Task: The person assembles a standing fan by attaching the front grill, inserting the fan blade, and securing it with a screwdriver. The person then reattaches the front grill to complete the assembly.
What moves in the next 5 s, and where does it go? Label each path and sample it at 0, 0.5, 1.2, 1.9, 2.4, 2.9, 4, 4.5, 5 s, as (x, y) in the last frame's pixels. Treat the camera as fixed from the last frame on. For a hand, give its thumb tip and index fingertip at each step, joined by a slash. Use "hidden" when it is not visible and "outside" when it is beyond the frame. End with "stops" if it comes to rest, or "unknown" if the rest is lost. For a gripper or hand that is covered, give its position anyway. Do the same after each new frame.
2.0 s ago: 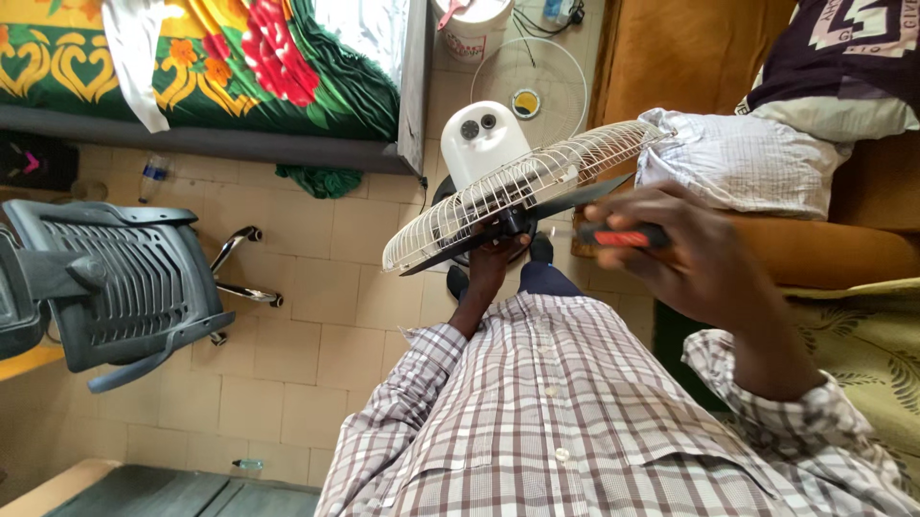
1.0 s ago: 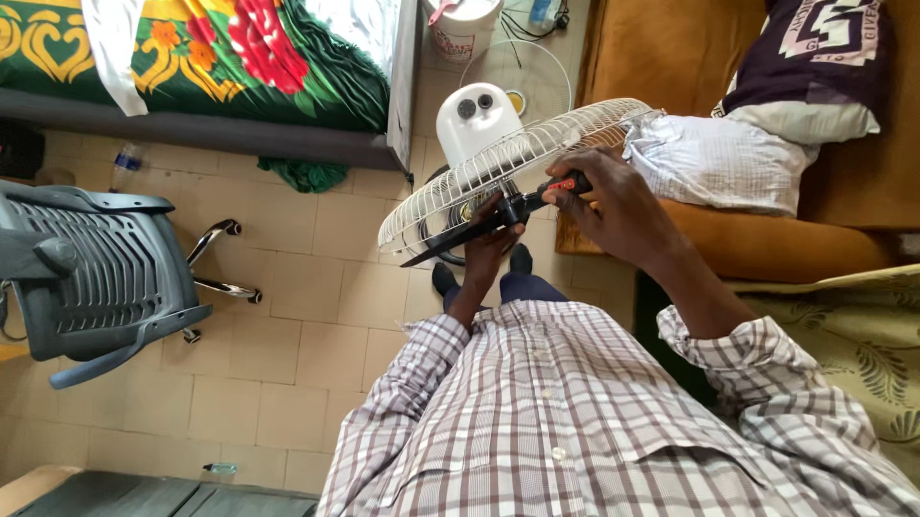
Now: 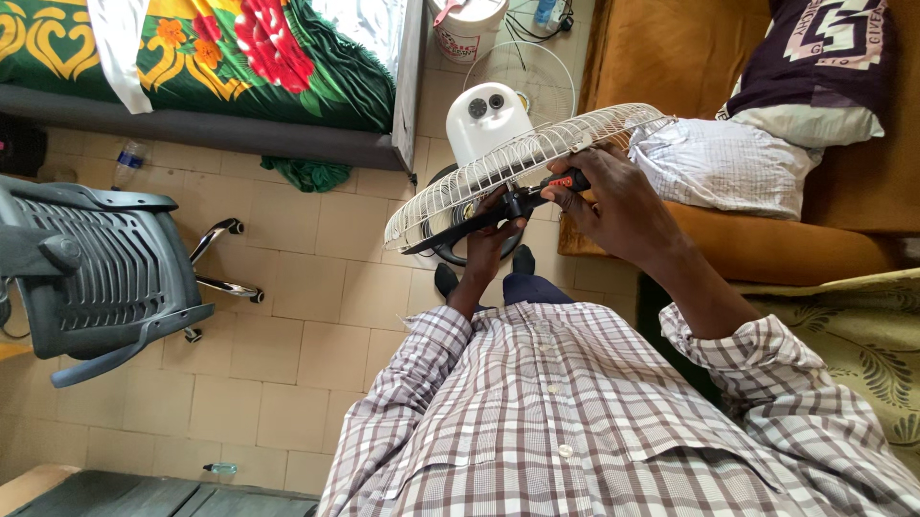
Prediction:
red and black screwdriver: (561, 184) (568, 185) (560, 193) (552, 195) (545, 190) (538, 192) (549, 191) (542, 191) (536, 194)
left hand: (524, 224)/(505, 187) (530, 224)/(513, 193) (532, 224)/(519, 196) (531, 223)/(517, 193) (528, 219)/(517, 186) stops
right hand: (546, 198)/(559, 167) (557, 202)/(569, 170) (550, 212)/(562, 181) (536, 205)/(561, 167) (545, 213)/(556, 172) (538, 204)/(541, 158) (535, 201)/(550, 142) (546, 200)/(537, 168) (532, 203)/(523, 166)

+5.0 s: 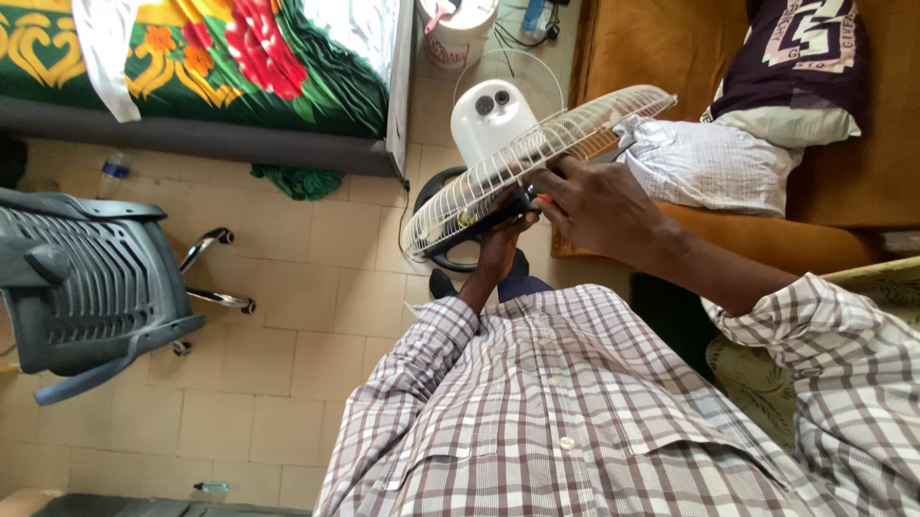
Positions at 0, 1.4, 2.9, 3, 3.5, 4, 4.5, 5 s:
red and black screwdriver: (540, 197) (514, 169) (523, 145) (519, 136) (519, 130) (526, 130) (528, 140) (521, 154)
black fan blade: (509, 205) (490, 216) (490, 179) (489, 177) (489, 168) (490, 180) (497, 183) (493, 194)
white standing fan with rear grill: (515, 158) (493, 174) (484, 137) (483, 135) (482, 125) (478, 140) (489, 141) (491, 153)
left hand: (530, 219)/(519, 186) (522, 227)/(510, 194) (488, 198)/(496, 192) (481, 193)/(496, 188) (485, 191)/(494, 179) (484, 202)/(492, 197) (496, 200)/(499, 192) (499, 199)/(498, 195)
right hand: (537, 206)/(526, 170) (514, 181)/(519, 162) (518, 148)/(527, 130) (515, 144)/(530, 132) (523, 143)/(517, 116) (537, 143)/(520, 104) (536, 151)/(524, 129) (520, 167)/(523, 149)

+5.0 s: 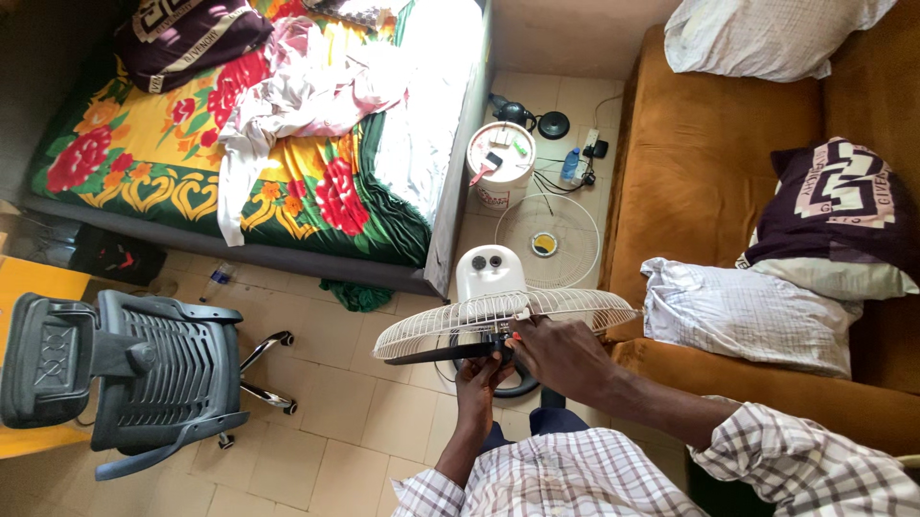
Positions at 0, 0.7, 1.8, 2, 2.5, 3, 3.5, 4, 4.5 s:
left hand: (496, 354)/(496, 348) (498, 357)/(500, 350) (499, 347)/(512, 350) (498, 350)/(509, 349) (500, 345)/(511, 344) (502, 343)/(513, 341) (507, 346)/(517, 347) (502, 352)/(512, 349) (495, 343)/(506, 347)
right hand: (512, 347)/(518, 330) (525, 351)/(527, 325) (524, 352)/(531, 327) (523, 349)/(528, 324) (520, 336)/(530, 311) (541, 344)/(518, 320) (536, 335)/(527, 312) (519, 346)/(526, 316) (520, 338)/(521, 323)

